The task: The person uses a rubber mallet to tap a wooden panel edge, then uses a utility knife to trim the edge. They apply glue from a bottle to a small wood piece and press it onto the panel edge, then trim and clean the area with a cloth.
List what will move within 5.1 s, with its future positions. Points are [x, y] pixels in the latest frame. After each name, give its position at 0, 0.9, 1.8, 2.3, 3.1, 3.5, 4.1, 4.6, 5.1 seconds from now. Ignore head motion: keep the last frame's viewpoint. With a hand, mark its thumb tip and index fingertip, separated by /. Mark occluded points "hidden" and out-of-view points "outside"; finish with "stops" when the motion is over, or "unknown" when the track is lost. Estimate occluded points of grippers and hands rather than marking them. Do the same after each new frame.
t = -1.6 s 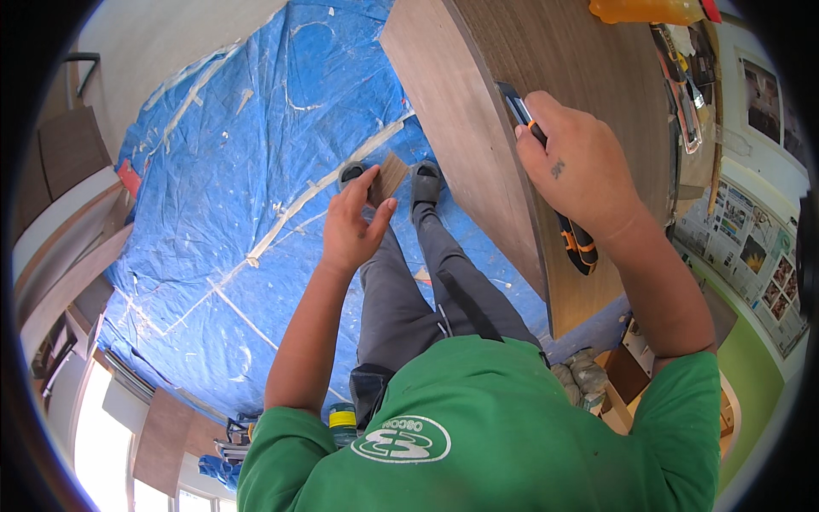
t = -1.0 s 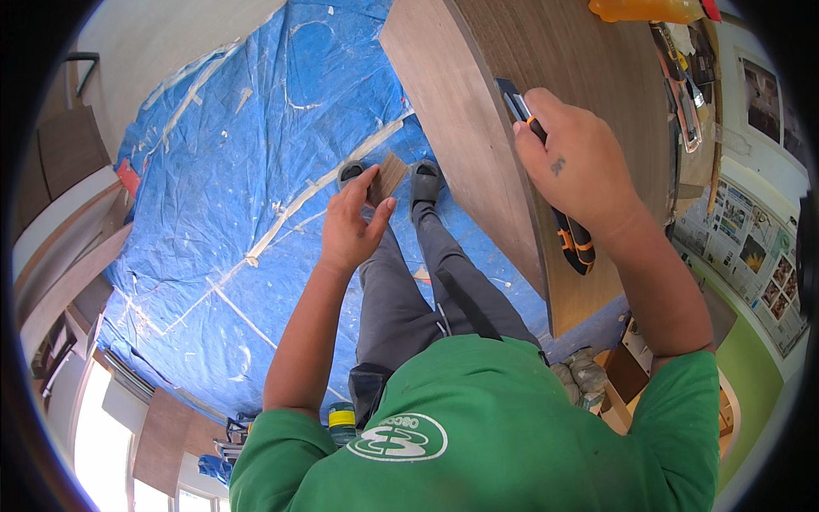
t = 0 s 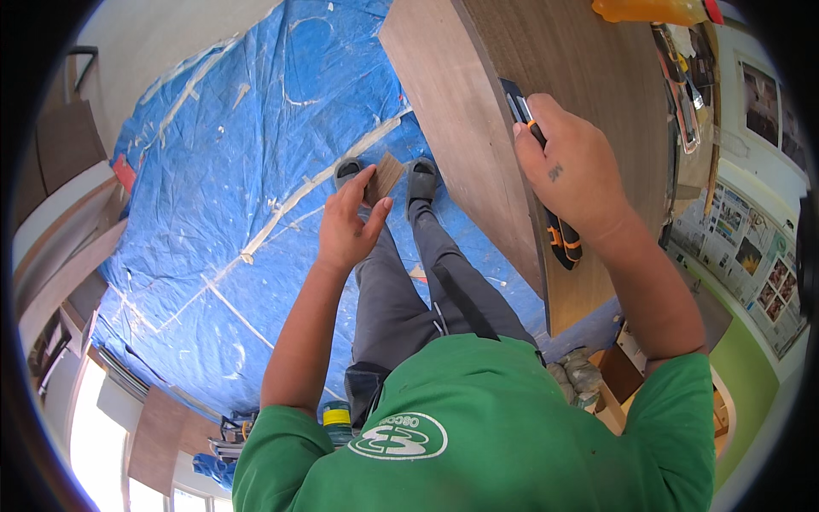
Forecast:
black and orange utility knife: [545, 175] [558, 209] [554, 184] [574, 210] [560, 197] [552, 187] [548, 182] [553, 184] [546, 180]
small flat wood piece: [385, 178] [386, 175] [381, 174] [481, 110] [415, 125] [383, 171] stops
left hand: [391, 201]/[373, 167] [391, 201]/[375, 165] [390, 198]/[372, 162] [466, 139]/[471, 97] [413, 153]/[403, 114] [388, 192]/[374, 161] stops
right hand: [525, 129]/[536, 128] [540, 164]/[551, 166] [534, 138]/[546, 138] [563, 170]/[573, 172] [544, 162]/[550, 157] [533, 151]/[539, 144] stops

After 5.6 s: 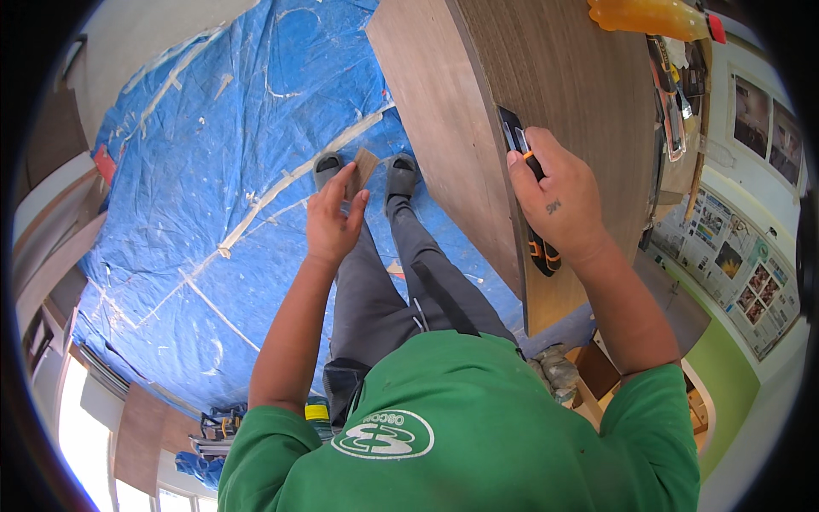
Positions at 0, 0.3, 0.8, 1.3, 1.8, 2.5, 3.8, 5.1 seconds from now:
black and orange utility knife: [531, 188] [531, 187] [530, 186] [530, 188] [527, 184] [529, 173] [546, 279] [557, 327]
small flat wood piece: [361, 172] [360, 171] [360, 172] [360, 174] [358, 174] [357, 175] [309, 208] [308, 271]
left hand: [366, 193]/[353, 164] [366, 194]/[354, 166] [366, 194]/[354, 166] [365, 195]/[353, 167] [364, 196]/[352, 168] [364, 196]/[352, 170] [323, 223]/[306, 194] [250, 203]/[317, 174]
right hand: [516, 158]/[525, 152] [515, 157]/[523, 148] [515, 157]/[523, 151] [515, 155]/[522, 147] [511, 147]/[523, 146] [513, 139]/[519, 131] [527, 246]/[536, 239] [592, 292]/[573, 292]

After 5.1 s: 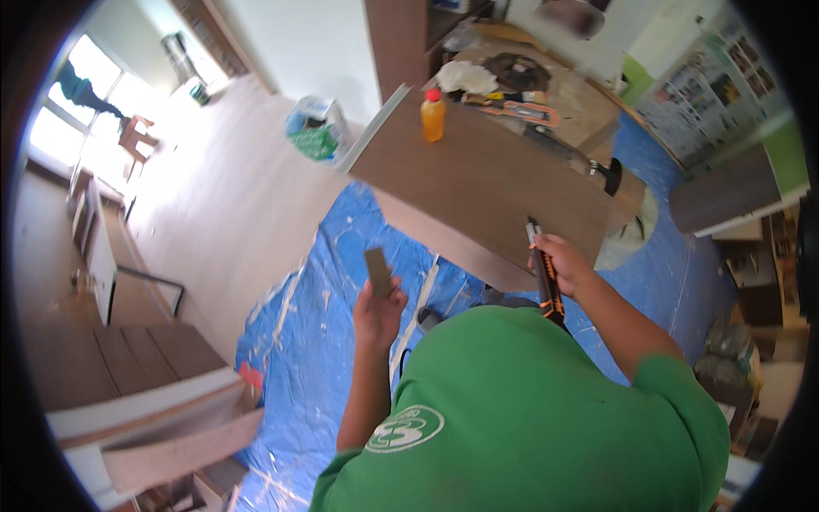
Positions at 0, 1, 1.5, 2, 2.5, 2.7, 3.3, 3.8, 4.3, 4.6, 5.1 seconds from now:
black and orange utility knife: [544, 269] [608, 249] [626, 260] [635, 282] [644, 281] [647, 254] [632, 191] [632, 206] [641, 219] [634, 227] [645, 239]
small flat wood piece: [377, 273] [554, 196] [572, 157] [582, 133] stops
white cloth: [466, 78] [466, 78] [466, 78] [469, 71] [475, 63] [498, 26] [653, 134] [650, 159] [632, 155] [642, 158] [615, 158]
left hand: [363, 283]/[382, 270] [519, 201]/[524, 204] [558, 135]/[552, 138] [461, 88]/[454, 85] [451, 47]/[447, 45] [483, 26]/[481, 21] [617, 129]/[613, 105] [622, 151]/[625, 146] [597, 125]/[601, 131] [601, 136]/[607, 137] [574, 132]/[578, 136]
right hand: [536, 235]/[532, 245] [602, 234]/[604, 234] [620, 250]/[624, 250] [632, 274]/[637, 275] [638, 271]/[645, 273] [640, 240]/[646, 244] [622, 175]/[627, 180] [620, 197]/[632, 192] [632, 206]/[635, 205] [629, 220]/[620, 215] [664, 229]/[639, 214]

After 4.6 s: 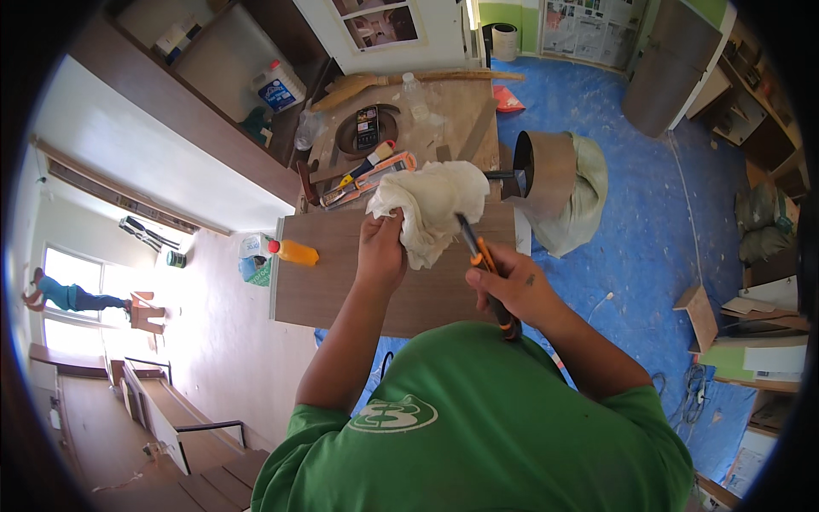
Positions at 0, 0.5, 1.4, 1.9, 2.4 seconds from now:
black and orange utility knife: [488, 275] [527, 266] [502, 246] [482, 253] [477, 263]
white cloth: [430, 207] [411, 224] [414, 216] [440, 193] [426, 204]
left hand: [392, 204]/[406, 193] [370, 217]/[387, 208] [370, 212]/[388, 196] [421, 204]/[427, 173] [422, 193]/[424, 176]
right hand: [464, 282]/[469, 268] [546, 240]/[511, 235] [517, 288]/[490, 246] [497, 281]/[482, 274] [485, 282]/[480, 278]

